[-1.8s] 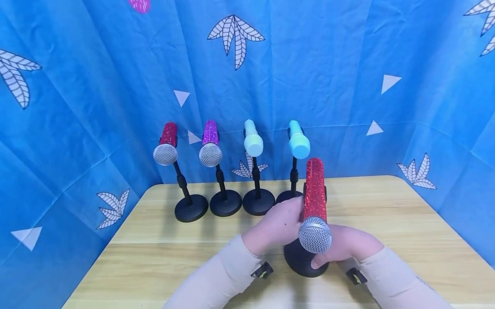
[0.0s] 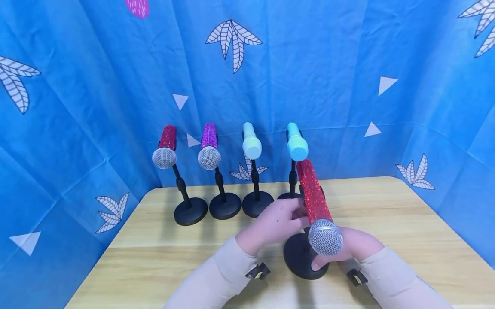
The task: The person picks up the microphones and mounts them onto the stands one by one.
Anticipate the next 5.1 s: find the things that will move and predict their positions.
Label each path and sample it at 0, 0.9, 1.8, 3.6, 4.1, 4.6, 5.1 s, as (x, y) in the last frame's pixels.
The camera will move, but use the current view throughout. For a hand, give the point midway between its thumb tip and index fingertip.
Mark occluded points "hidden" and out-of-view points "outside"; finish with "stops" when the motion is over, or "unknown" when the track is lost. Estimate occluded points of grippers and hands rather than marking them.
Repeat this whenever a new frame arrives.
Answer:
red glitter microphone: (317, 208) (313, 207) (314, 208) (324, 189) (327, 184) stops
black microphone stand: (307, 249) (305, 251) (306, 252) (311, 244) stops
left hand: (311, 217) (306, 216) (307, 218) (312, 198) stops
right hand: (314, 252) (307, 253) (308, 252) (306, 228) (308, 222) stops

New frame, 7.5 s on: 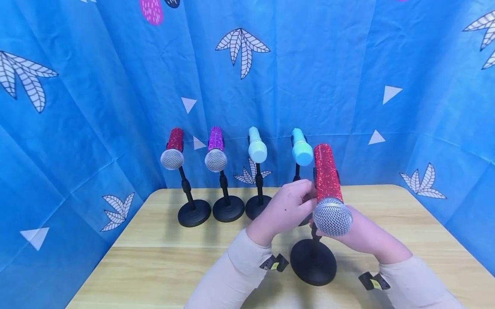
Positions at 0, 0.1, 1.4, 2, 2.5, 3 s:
left hand: (316, 200) (316, 200) (319, 199) (308, 217) (297, 282) unknown
right hand: (313, 226) (313, 226) (312, 231) (318, 238) (326, 286) unknown

